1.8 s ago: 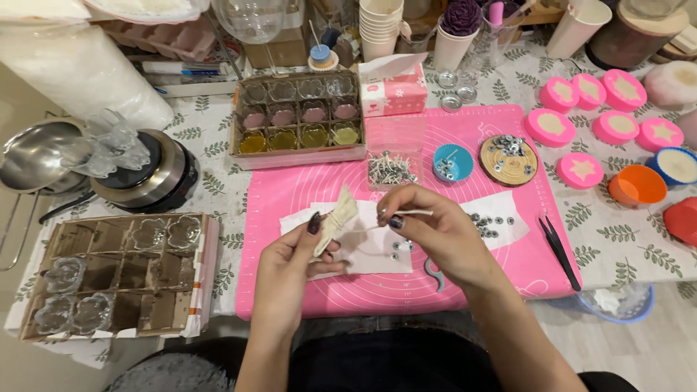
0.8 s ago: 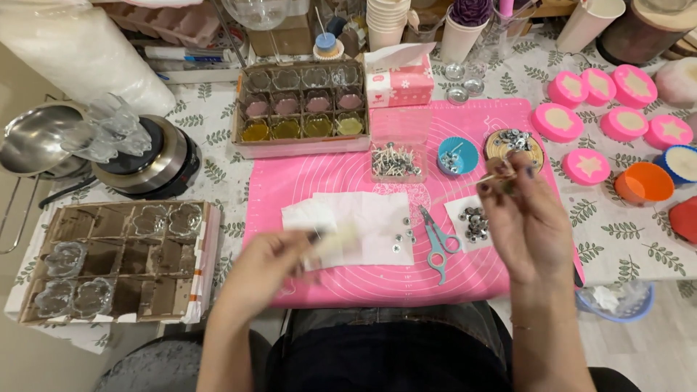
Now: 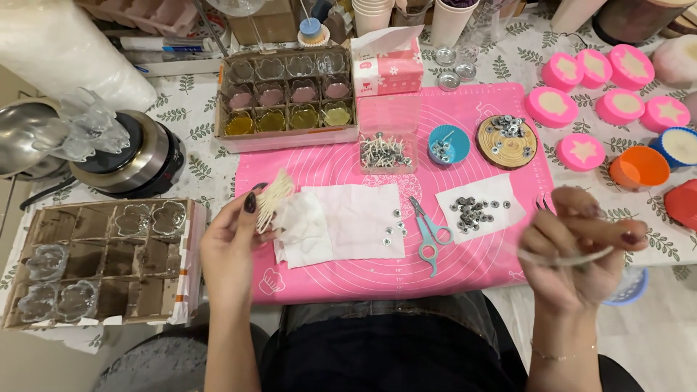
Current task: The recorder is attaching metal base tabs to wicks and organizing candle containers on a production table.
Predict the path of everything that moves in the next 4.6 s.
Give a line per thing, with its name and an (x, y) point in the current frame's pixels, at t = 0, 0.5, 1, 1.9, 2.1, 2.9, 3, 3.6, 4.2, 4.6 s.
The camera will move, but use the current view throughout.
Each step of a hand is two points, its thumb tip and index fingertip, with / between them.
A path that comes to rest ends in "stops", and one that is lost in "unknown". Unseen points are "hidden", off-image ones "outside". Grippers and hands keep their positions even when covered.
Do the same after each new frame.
bundle of cream wick string: (273, 198) (283, 206) (248, 216) (256, 233) stops
small metal wick tab: (396, 213) (396, 213) (396, 213) (401, 208) (403, 207) (392, 214) (392, 214) (390, 211) (378, 215) (385, 217)
left hand: (252, 206)/(259, 191) (265, 230)/(268, 207) (230, 232)/(233, 213) (399, 213)/(401, 195) (395, 207)/(397, 191) (376, 217)/(384, 199) (379, 218)/(385, 198) (382, 211)/(379, 189) (371, 214)/(365, 189) (375, 221)/(369, 196)
right hand: (644, 226)/(610, 230) (598, 226)/(570, 215) (661, 295)/(653, 312) (438, 252)/(431, 249) (437, 251)/(428, 248) (407, 229)/(412, 229) (406, 231)/(411, 230) (397, 218)/(389, 216) (393, 222)/(382, 219) (398, 222)/(390, 218)

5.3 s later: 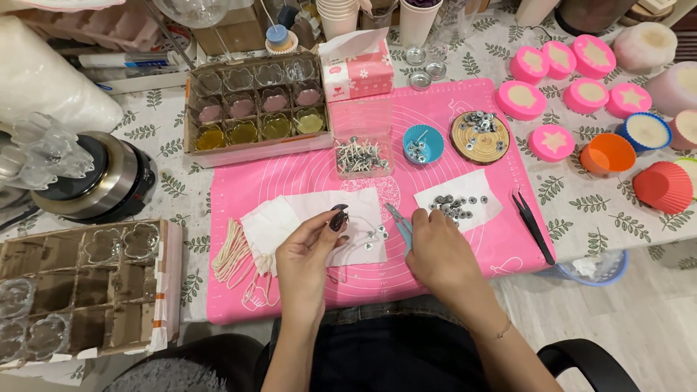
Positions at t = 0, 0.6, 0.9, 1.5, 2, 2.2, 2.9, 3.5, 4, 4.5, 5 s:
light blue scissors: (403, 226) (386, 267) (372, 270) (369, 259) (397, 267) (412, 267) (391, 216) stops
small metal wick tab: (345, 221) (342, 213) (339, 218) (343, 221) (344, 182) hidden hidden hidden hidden hidden hidden
left hand: (335, 226)/(337, 213) (330, 222)/(331, 205) (332, 224)/(317, 202) (336, 229)/(320, 205) (335, 190)/(329, 178) (334, 159)/(331, 140) (360, 221)/(361, 208) (364, 238)/(362, 212) (351, 230)/(352, 206) (356, 235)/(352, 206) (357, 231)/(353, 203)
right hand: (417, 246)/(418, 225) (397, 262)/(381, 238) (378, 279)/(360, 256) (378, 268)/(358, 253) (400, 276)/(373, 245) (424, 275)/(391, 240) (392, 231)/(390, 210) (404, 250)/(396, 248) (382, 247)/(376, 241) (380, 246)/(380, 238) (374, 241)/(369, 234)

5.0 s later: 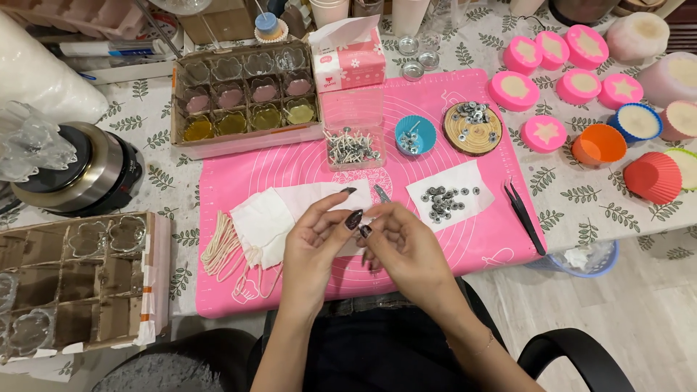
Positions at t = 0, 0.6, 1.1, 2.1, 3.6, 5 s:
light blue scissors: (382, 195) (382, 195) (382, 195) (383, 216) (352, 258) (399, 229)
small metal wick tab: (358, 224) (357, 227) (353, 225) (337, 219) (337, 210) hidden
left hand: (351, 223)/(348, 195) (349, 228)/(343, 199) (345, 225)/(338, 198) (327, 218)/(321, 196) (327, 213)/(313, 193) (355, 219)/(347, 200)
right hand: (368, 233)/(364, 227) (378, 233)/(374, 199) (386, 225)/(386, 200) (402, 233)/(409, 211) (360, 265)/(341, 253) (408, 248)/(406, 219)

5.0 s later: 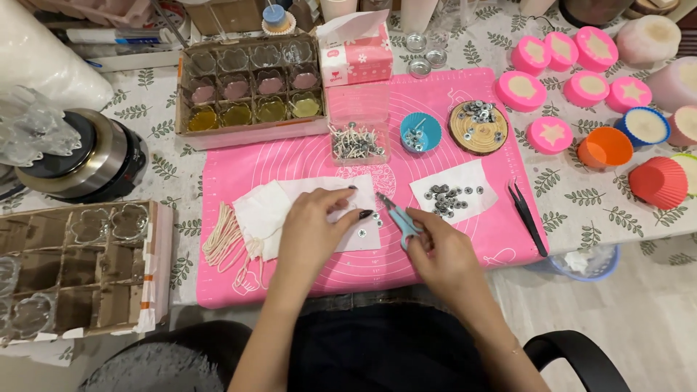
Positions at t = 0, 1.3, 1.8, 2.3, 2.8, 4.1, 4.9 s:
light blue scissors: (402, 221) (391, 201) (391, 201) (391, 201) (391, 201) (398, 204) (355, 238)
small metal wick tab: (363, 233) (363, 233) (348, 210) (353, 214) (356, 215) (341, 202) (338, 204)
left hand: (357, 211)/(349, 193) (358, 229)/(358, 203) (335, 211)/(344, 193) (343, 211)/(347, 192) (348, 215)/(342, 186) (329, 208)/(321, 184) (328, 209)/(317, 189)
right hand: (409, 242)/(408, 213) (400, 240)/(391, 236) (371, 228)/(361, 221) (366, 228)/(360, 224) (366, 223)/(363, 207) (405, 225)/(416, 195) (366, 246)/(341, 246)

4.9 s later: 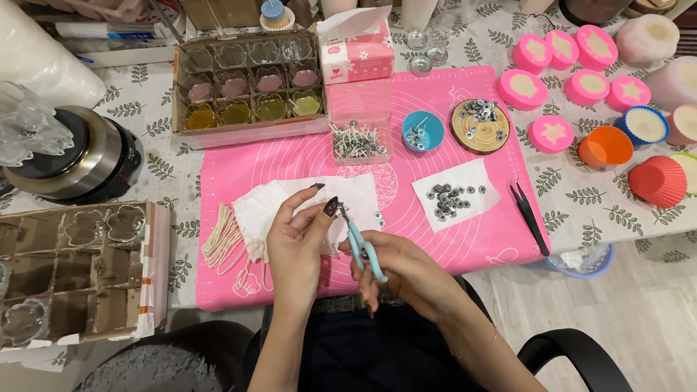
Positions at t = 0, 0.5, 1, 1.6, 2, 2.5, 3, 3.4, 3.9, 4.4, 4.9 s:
light blue scissors: (362, 247) (381, 263) (421, 226) (403, 197) (403, 197) (403, 197) (403, 197) (403, 197) (402, 203) (402, 206) (401, 208)
small metal wick tab: (339, 207) (326, 163) hidden hidden hidden hidden hidden hidden hidden hidden hidden
small metal wick tab: (378, 215) (378, 215) (378, 215) (378, 214) (378, 214) (354, 203) (360, 208) (360, 214) (358, 217) (352, 217) (332, 209)
left hand: (329, 212)/(317, 191) (318, 171)/(315, 158) (358, 209)/(359, 181) (382, 228)/(388, 219) (374, 216)/(382, 190) (347, 203)/(349, 182) (349, 210)/(353, 189) (352, 212)/(354, 190) (348, 218)/(346, 190) (343, 217)/(341, 194) (325, 208)/(319, 193)
right hand: (368, 251)/(342, 250) (378, 269)/(345, 257) (423, 244)/(404, 209) (402, 241)/(390, 230) (407, 239)/(395, 237) (388, 226)/(380, 218) (372, 224)/(370, 221) (367, 223)/(366, 224) (367, 225)/(369, 188) (374, 227)/(374, 191) (408, 228)/(418, 209)

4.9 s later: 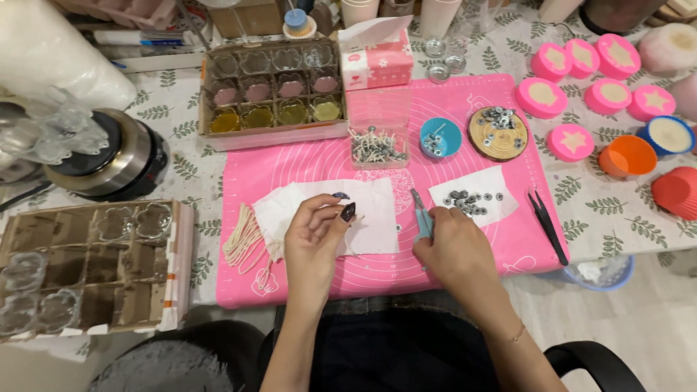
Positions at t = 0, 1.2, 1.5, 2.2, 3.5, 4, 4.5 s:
light blue scissors: (423, 218) (366, 264) (371, 260) (389, 258) (427, 216) stops
small metal wick tab: (353, 217) (351, 208) (358, 210) (363, 132) hidden hidden hidden
small metal wick tab: (399, 228) (399, 228) (399, 228) (399, 228) (405, 227) (399, 216) (379, 226)
left hand: (346, 216)/(340, 201) (344, 211)/(330, 195) (350, 212)/(340, 199) (355, 142)/(353, 130) (398, 228)/(398, 195) (398, 221)/(392, 193) (369, 226)/(372, 202)
right hand: (427, 237)/(437, 218) (369, 273)/(357, 251) (373, 269)/(354, 245) (403, 261)/(352, 250) (436, 247)/(423, 244) (427, 248)/(416, 240) (401, 241)/(394, 231)

